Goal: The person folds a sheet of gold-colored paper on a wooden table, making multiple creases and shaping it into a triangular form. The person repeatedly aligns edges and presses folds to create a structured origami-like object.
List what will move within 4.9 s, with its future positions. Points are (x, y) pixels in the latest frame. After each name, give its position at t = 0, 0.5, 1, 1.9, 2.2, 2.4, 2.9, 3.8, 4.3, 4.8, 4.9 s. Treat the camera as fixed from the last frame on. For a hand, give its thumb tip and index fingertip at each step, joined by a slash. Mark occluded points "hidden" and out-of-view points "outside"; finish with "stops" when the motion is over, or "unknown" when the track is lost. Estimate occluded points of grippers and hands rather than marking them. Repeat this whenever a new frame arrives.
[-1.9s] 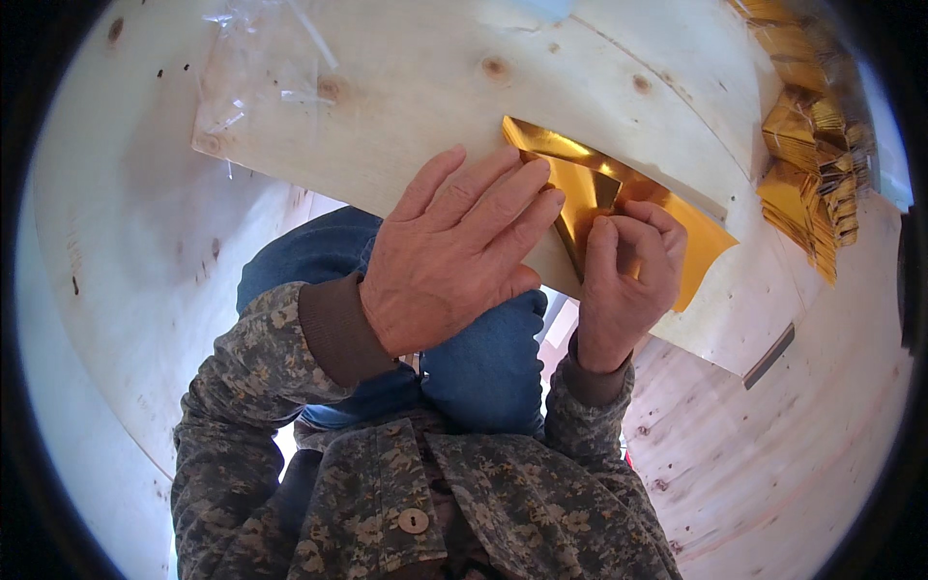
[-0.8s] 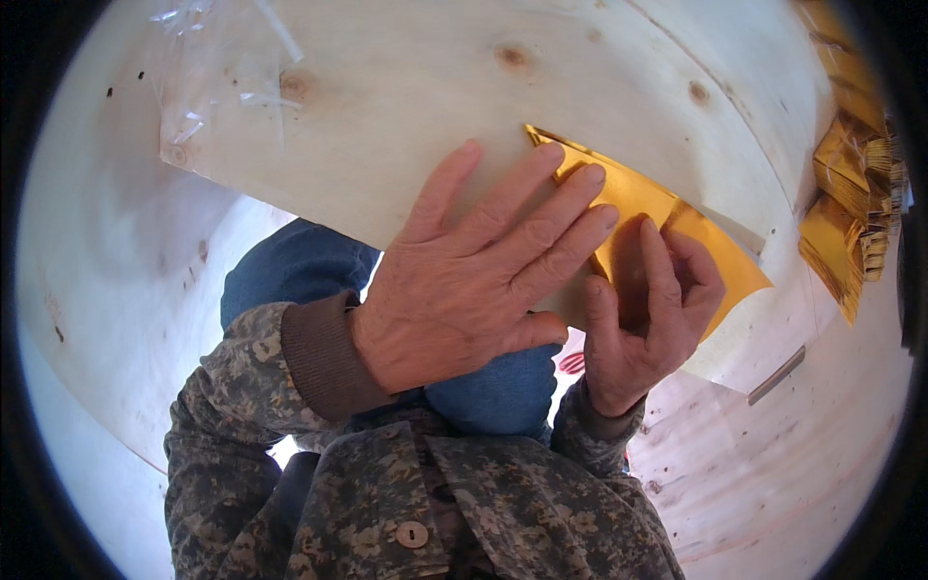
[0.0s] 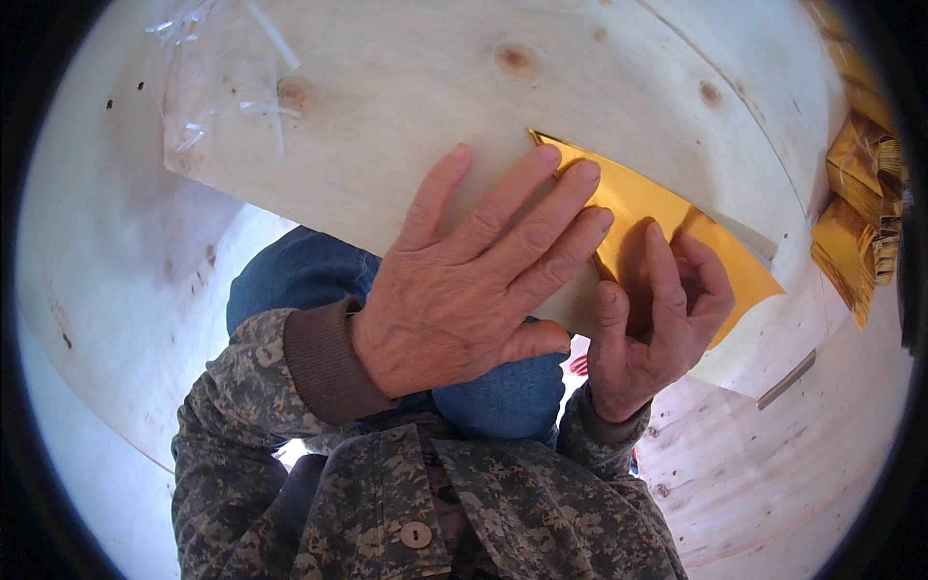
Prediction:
right hand: (595, 277)/(648, 230) (592, 280)/(645, 228) (592, 275)/(646, 225) (599, 276)/(649, 227) (595, 274)/(646, 226) (596, 274)/(649, 226) (595, 276)/(647, 227) (599, 273)/(651, 227) (600, 270)/(653, 223) (652, 267)/(666, 217) (655, 258)/(665, 214)

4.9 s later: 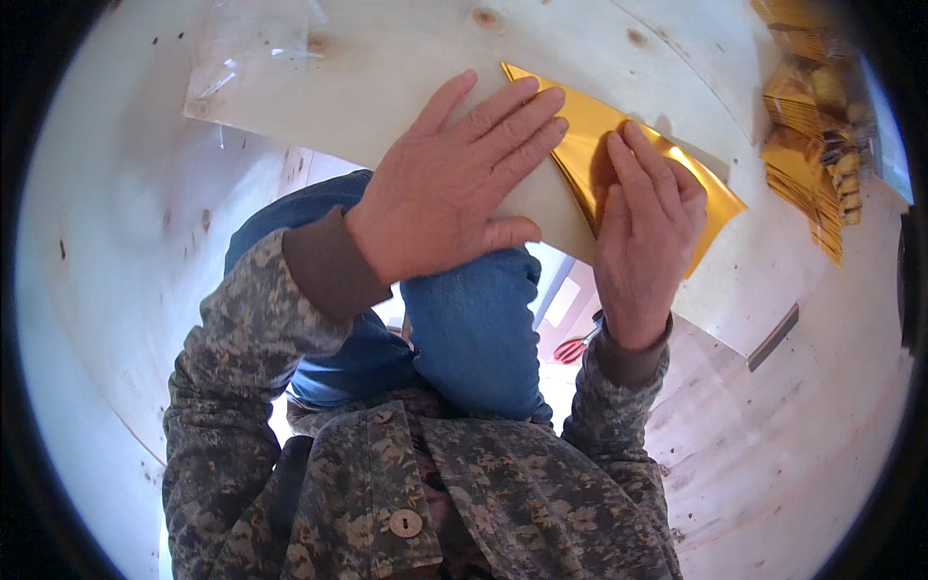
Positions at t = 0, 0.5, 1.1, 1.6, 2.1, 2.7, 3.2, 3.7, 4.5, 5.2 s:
gold foil paper sheet: (612, 145) (622, 157) (631, 138) (632, 136) (633, 143) stops
left hand: (534, 232)/(560, 127) (527, 194)/(553, 98) (536, 208)/(584, 136) (554, 227)/(604, 158) (537, 232)/(599, 175) (516, 211)/(599, 191) (516, 219)/(601, 204) (532, 219)/(599, 175) (553, 135)/(517, 35) (594, 217)/(579, 215)
right hand: (616, 180)/(617, 139) (622, 163)/(616, 133) (622, 143)/(611, 112) (623, 144)/(616, 107) (617, 141)/(616, 115) (612, 143)/(614, 114) (625, 151)/(615, 119) (616, 155)/(615, 116) (592, 158)/(614, 113) (618, 153)/(609, 124)

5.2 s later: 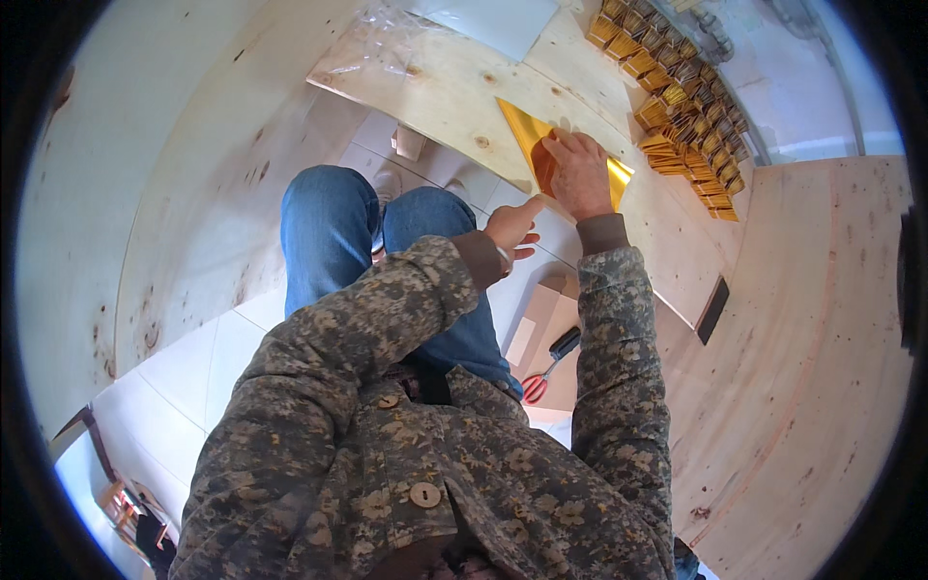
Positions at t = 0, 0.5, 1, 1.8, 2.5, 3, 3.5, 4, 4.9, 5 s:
gold foil paper sheet: (558, 154) (543, 199) (525, 206) (524, 161) (524, 159) (535, 156) (538, 149) (542, 145) (536, 147) (535, 147)
left hand: (542, 198)/(532, 213) (535, 188)/(532, 197) (533, 177)/(527, 171) (540, 123)/(541, 99) (466, 173)/(481, 161) (473, 169)/(479, 160) (486, 158)/(492, 141) (484, 142)/(493, 120) (508, 199)/(510, 157) (510, 197)/(510, 157)
right hand: (552, 158)/(546, 143) (555, 180)/(552, 169) (564, 200)/(565, 181) (561, 193)/(570, 177) (560, 193)/(571, 177) (526, 193)/(540, 172) (512, 160)/(512, 164) (540, 149)/(538, 158) (549, 150)/(550, 151) (549, 149)/(550, 150)

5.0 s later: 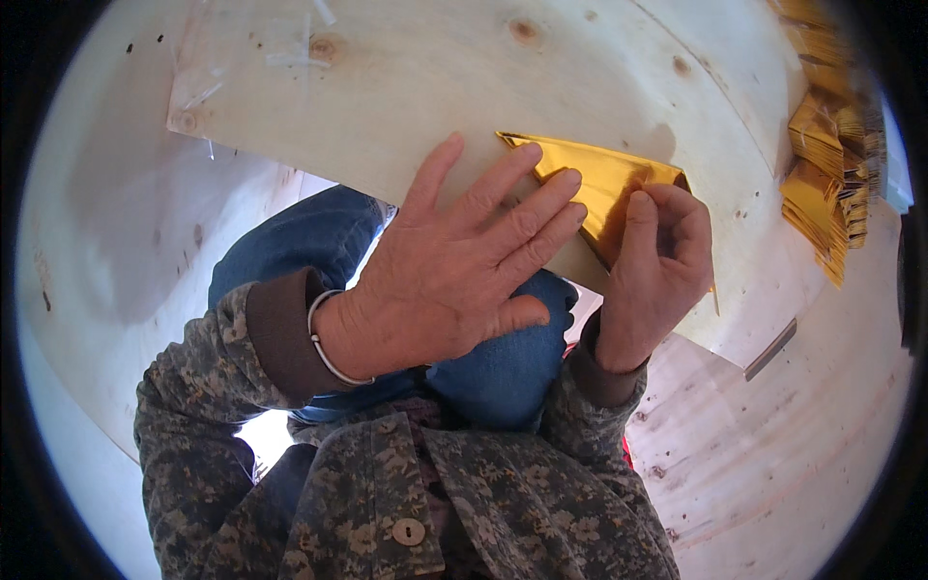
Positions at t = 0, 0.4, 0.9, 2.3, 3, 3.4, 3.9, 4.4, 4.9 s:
gold foil paper sheet: (618, 190) (617, 189) (614, 188) (615, 188) (616, 187) (615, 187) (619, 189) (623, 191) (650, 189)
left hand: (549, 319)/(566, 210) (550, 326)/(564, 212) (551, 328)/(567, 213) (554, 324)/(565, 211) (553, 323)/(565, 211) (552, 323)/(567, 211) (547, 303)/(570, 198) (522, 246)/(571, 172) (508, 195)/(559, 140)
right hand: (644, 188)/(644, 191) (645, 191)/(646, 189) (650, 191)/(652, 185) (649, 186)/(649, 186) (649, 188)/(649, 185) (649, 188)/(649, 185) (639, 183)/(646, 179) (636, 168)/(647, 169) (413, 217)/(536, 137)

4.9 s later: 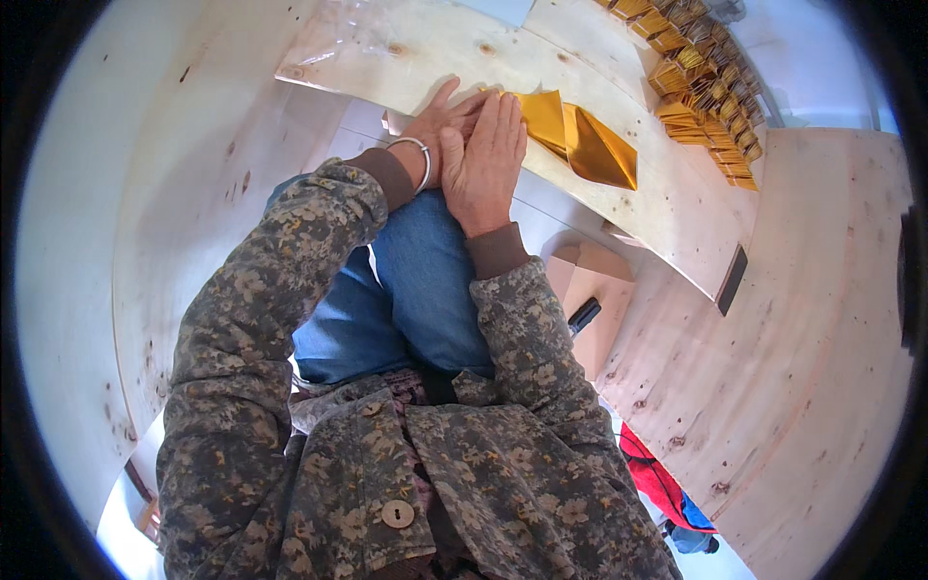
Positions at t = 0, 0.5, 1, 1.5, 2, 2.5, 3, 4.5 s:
gold foil paper sheet: (568, 133) (569, 137) (567, 132) (567, 131) (565, 129) (557, 128) (554, 132) (575, 158)
left hand: (482, 157)/(508, 118) (476, 156)/(512, 110) (469, 157)/(512, 110) (501, 173)/(537, 119) (503, 167)/(501, 95) (487, 158)/(494, 89) (478, 149)/(498, 88) (534, 188)/(568, 143)
right hand: (435, 132)/(496, 95) (471, 165)/(544, 151) (522, 173)/(557, 126) (514, 191)/(540, 132) (520, 190)/(540, 132) (580, 168)/(589, 148) (599, 153)/(611, 154) (623, 196)/(619, 186)

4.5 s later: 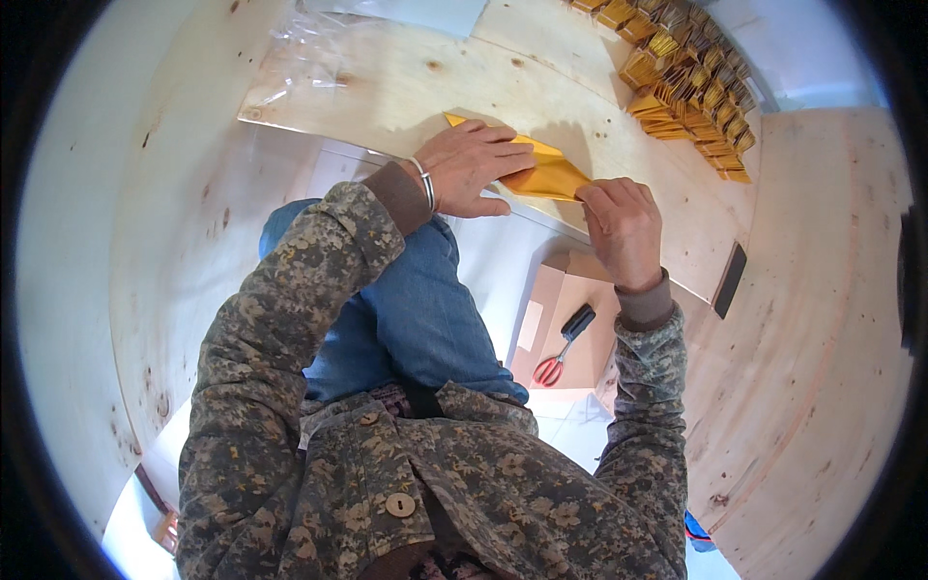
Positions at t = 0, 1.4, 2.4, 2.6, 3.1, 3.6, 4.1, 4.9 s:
gold foil paper sheet: (536, 168) (543, 164) (541, 174) (542, 176) (540, 176) (543, 183) (535, 174) (520, 156)
left hand: (498, 203)/(531, 152) (504, 190)/(517, 160) (502, 216)/(544, 169) (499, 218)/(535, 180) (501, 197)/(519, 181) (504, 195)/(525, 177) (509, 156)/(517, 141) (493, 125)/(483, 111)
right hand: (590, 205)/(585, 195) (601, 177)/(594, 169) (590, 190)/(582, 179) (587, 194)/(578, 183) (584, 186)/(580, 180) (584, 203)/(579, 194) (582, 190)/(580, 186) (576, 166)/(571, 162)

